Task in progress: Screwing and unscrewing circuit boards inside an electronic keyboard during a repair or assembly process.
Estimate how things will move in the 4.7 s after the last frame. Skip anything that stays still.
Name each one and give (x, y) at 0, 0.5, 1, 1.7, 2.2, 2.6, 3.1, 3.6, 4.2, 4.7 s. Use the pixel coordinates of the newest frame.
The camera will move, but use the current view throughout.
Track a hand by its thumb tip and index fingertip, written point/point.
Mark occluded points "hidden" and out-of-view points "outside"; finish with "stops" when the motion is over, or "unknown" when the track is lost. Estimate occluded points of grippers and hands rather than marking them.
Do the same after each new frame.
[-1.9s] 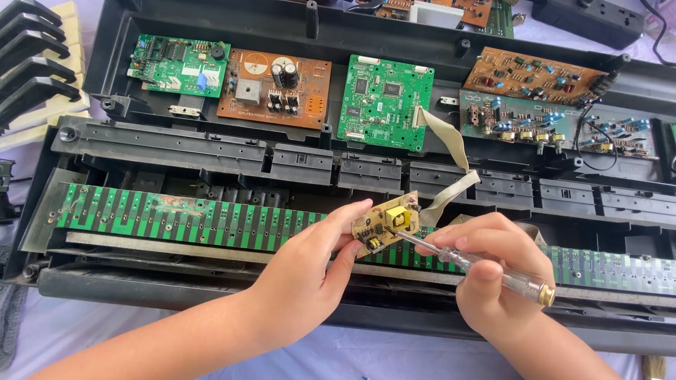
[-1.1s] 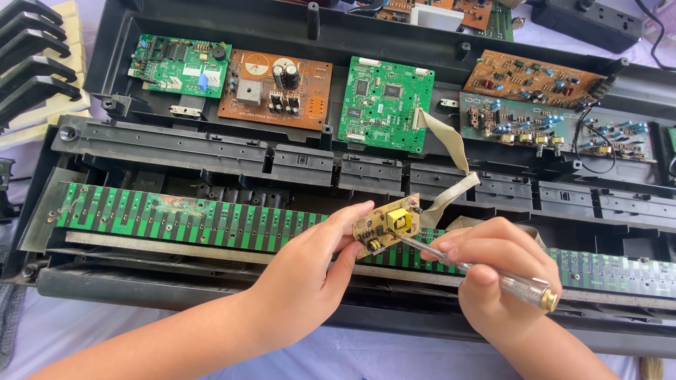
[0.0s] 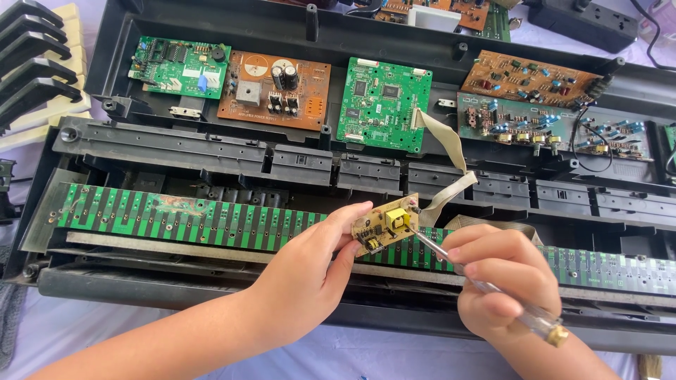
clear-handled tester screwdriver: (486, 287) (494, 250) (496, 254) (451, 286) (446, 284) (445, 281) (454, 272) (460, 280) stops
right hand: (512, 310)/(475, 266) (516, 250)/(504, 224) (519, 251)/(500, 229) (455, 308)/(430, 272) (451, 307)/(422, 277) (446, 298)/(417, 267) (461, 276)/(429, 262) (471, 295)/(443, 265) (468, 309)/(436, 275) (467, 303)/(439, 268)

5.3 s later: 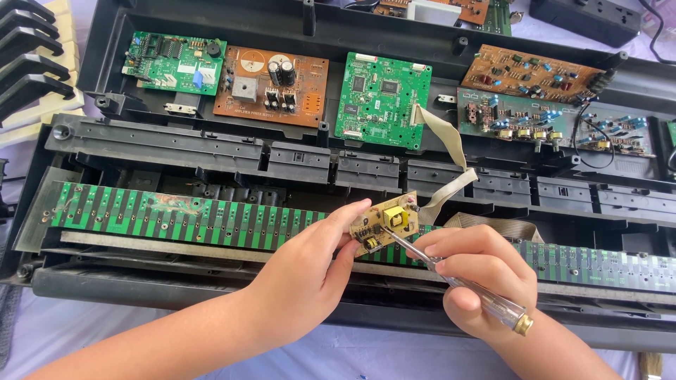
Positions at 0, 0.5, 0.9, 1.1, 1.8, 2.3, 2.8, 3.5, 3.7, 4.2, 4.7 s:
small tan circuit board with yellow transformer: (386, 223) (386, 223) (385, 222) (386, 222) (389, 234) (394, 255) (378, 267) outside outside outside outside
clear-handled tester screwdriver: (455, 279) (460, 282) (451, 288) (449, 292) (525, 240) (569, 302) (579, 317) (572, 320) (565, 313) (565, 314) (577, 357)
left hand: (351, 250)/(366, 204) (352, 251)/(367, 205) (351, 250)/(366, 204) (351, 250)/(366, 203) (357, 254)/(371, 221) (361, 270)/(367, 259) (348, 272)/(355, 264) outside outside outside outside
right hand: (465, 298)/(440, 266) (472, 301)/(446, 269) (455, 312)/(434, 277) (455, 314)/(434, 281) (583, 237)/(523, 228) (637, 297)/(560, 294) (659, 311)/(591, 309) (642, 301)/(574, 311) (632, 296)/(571, 304) (631, 299)/(566, 303) (630, 340)/(574, 357)

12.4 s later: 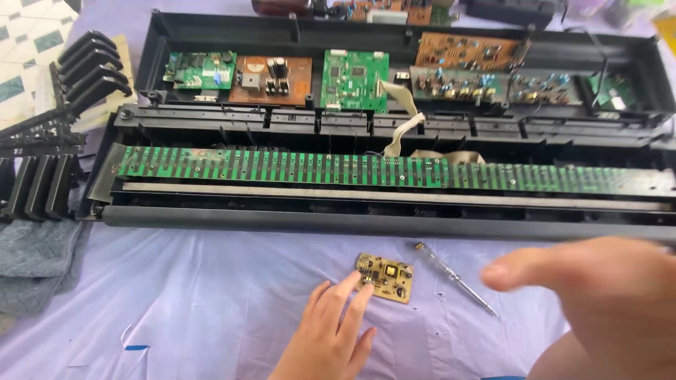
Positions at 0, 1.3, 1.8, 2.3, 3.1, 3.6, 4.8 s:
small tan circuit board with yellow transformer: (383, 278) (383, 285) (382, 302) (383, 297) (383, 301) (383, 298) (366, 283)
clear-handled tester screwdriver: (455, 278) (455, 278) (455, 278) (455, 278) outside outside outside
left hand: (373, 325)/(372, 291) (371, 306)/(376, 267) (369, 322)/(376, 286) (366, 314)/(353, 298) (367, 315)/(355, 298) (366, 315)/(357, 299) (364, 301)/(353, 273)

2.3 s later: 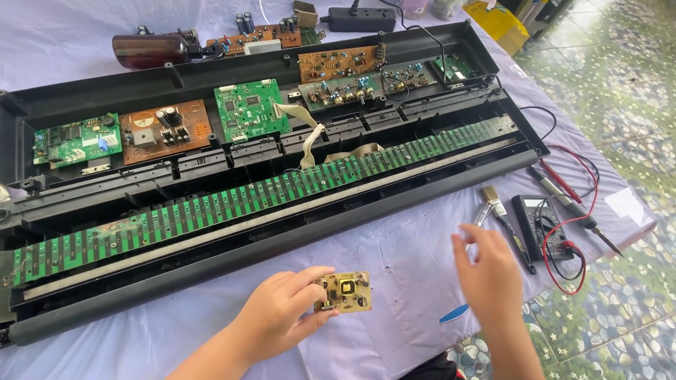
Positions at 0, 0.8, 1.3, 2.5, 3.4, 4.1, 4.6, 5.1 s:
small tan circuit board with yellow transformer: (342, 291) (344, 295) (343, 292) (323, 286) (368, 219) (347, 78) (329, 112) (319, 108)
clear-handled tester screwdriver: (481, 216) (598, 225) (565, 220) (549, 205) (549, 205) (549, 205) (549, 205) hidden
left hand: (333, 312)/(318, 304) (334, 313)/(320, 303) (334, 313)/(321, 303) (328, 302)/(309, 282) (322, 298)/(314, 266) (322, 289)/(322, 269) (319, 289)/(323, 275) (318, 288)/(323, 280)
right hand: (451, 246)/(457, 233) (613, 255)/(609, 248) (586, 240)/(581, 238) (342, 291)/(333, 272) (387, 226)/(382, 205) (354, 80)/(363, 73) (337, 104)/(334, 104) (318, 100)/(319, 106)

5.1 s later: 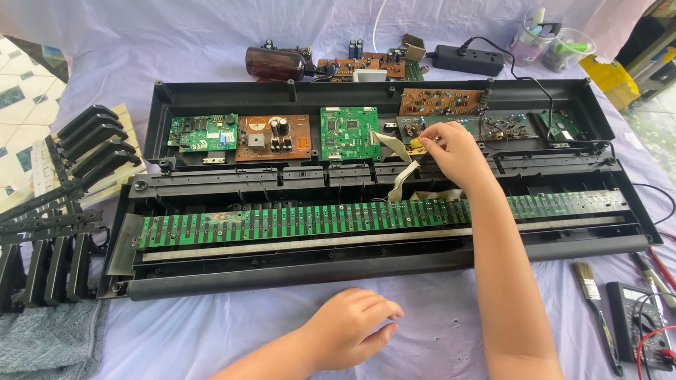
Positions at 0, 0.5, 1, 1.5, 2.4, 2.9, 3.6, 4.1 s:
right hand: (423, 139)/(421, 143) (415, 151)/(428, 148) (418, 147)/(420, 143) (433, 142)/(423, 140) (420, 140)/(424, 146) (423, 138)/(417, 140) (414, 142)/(413, 139) (411, 142)/(413, 142)

